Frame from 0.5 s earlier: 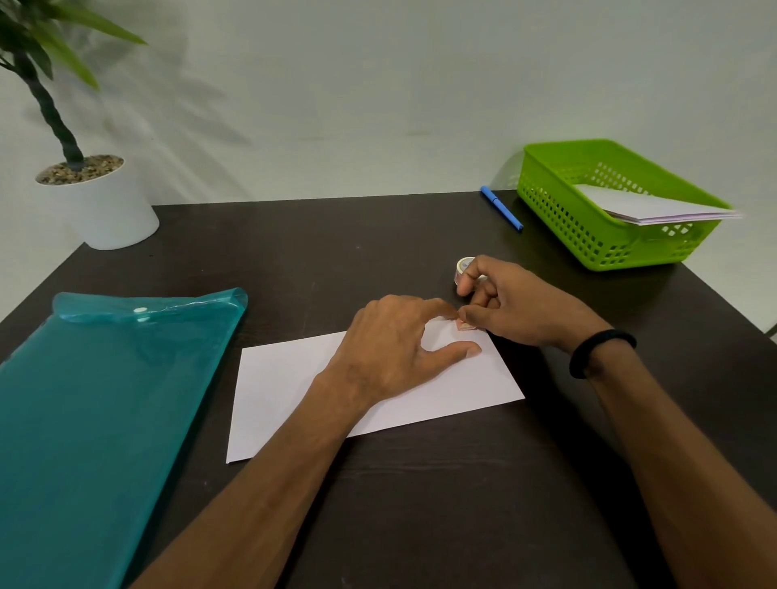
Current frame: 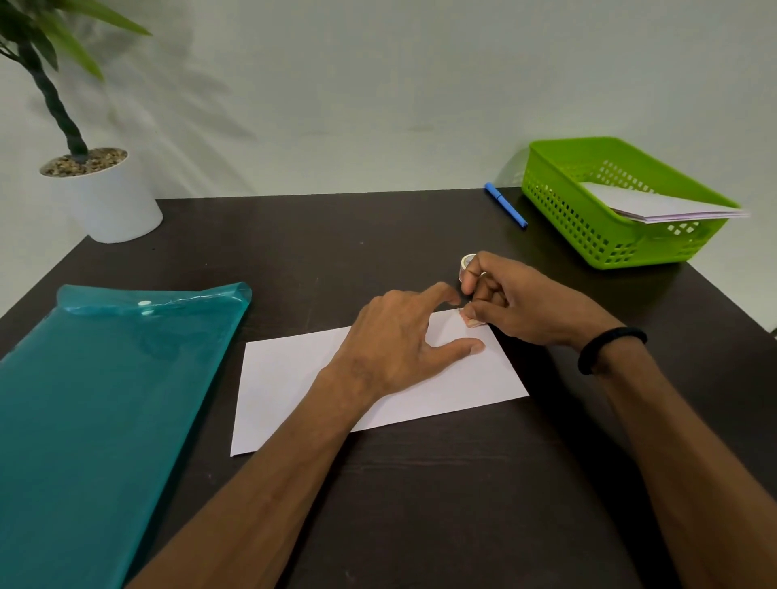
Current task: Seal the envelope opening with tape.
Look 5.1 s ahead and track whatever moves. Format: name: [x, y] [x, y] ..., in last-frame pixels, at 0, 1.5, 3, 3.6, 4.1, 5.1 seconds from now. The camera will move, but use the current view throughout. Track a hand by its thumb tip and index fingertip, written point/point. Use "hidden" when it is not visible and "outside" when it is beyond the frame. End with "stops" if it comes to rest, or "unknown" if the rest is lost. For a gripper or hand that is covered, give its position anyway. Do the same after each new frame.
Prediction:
white paper envelope: [374, 379] [374, 379] [374, 379] [376, 370] [393, 410] outside
left hand: [479, 332]/[455, 290] [481, 330]/[459, 300] [480, 333]/[453, 301] [340, 417]/[314, 330] [363, 474]/[309, 356] outside
right hand: [469, 309]/[465, 295] [465, 307]/[486, 303] [462, 326]/[486, 312] [500, 312]/[512, 310] [535, 414]/[549, 420] outside

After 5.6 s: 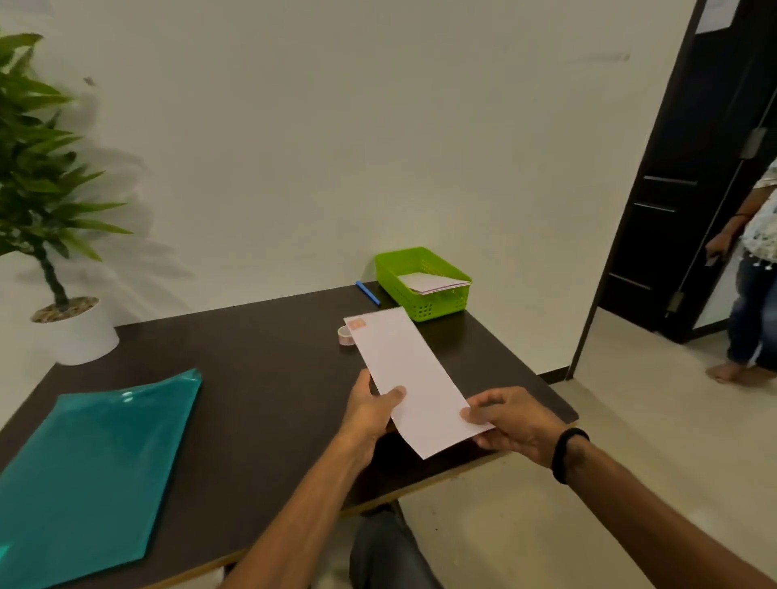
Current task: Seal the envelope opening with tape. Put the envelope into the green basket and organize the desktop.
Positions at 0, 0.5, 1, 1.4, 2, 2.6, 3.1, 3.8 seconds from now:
white paper envelope: [410, 378] [430, 265] [432, 278] [422, 277] [422, 277] [422, 277] hidden hidden
small roll of tape: [346, 335] [346, 335] [346, 335] [342, 334] [343, 296] stops
teal plastic folder: [87, 468] [87, 468] [87, 468] [87, 468] [87, 468] [87, 468] [88, 491] [81, 467]
left hand: [403, 389]/[388, 368] [432, 290]/[417, 283] [434, 273]/[420, 277] [395, 293]/[378, 286] [346, 293]/[340, 295] [333, 307]/[319, 293] [119, 418]/[115, 409] [108, 398]/[108, 396]
right hand: [463, 415]/[465, 411] [471, 286]/[473, 282] [468, 279]/[476, 282] [418, 264]/[421, 261] [378, 300]/[377, 302] [354, 302]/[360, 302] [135, 409]/[119, 400] [145, 413]/[146, 408]

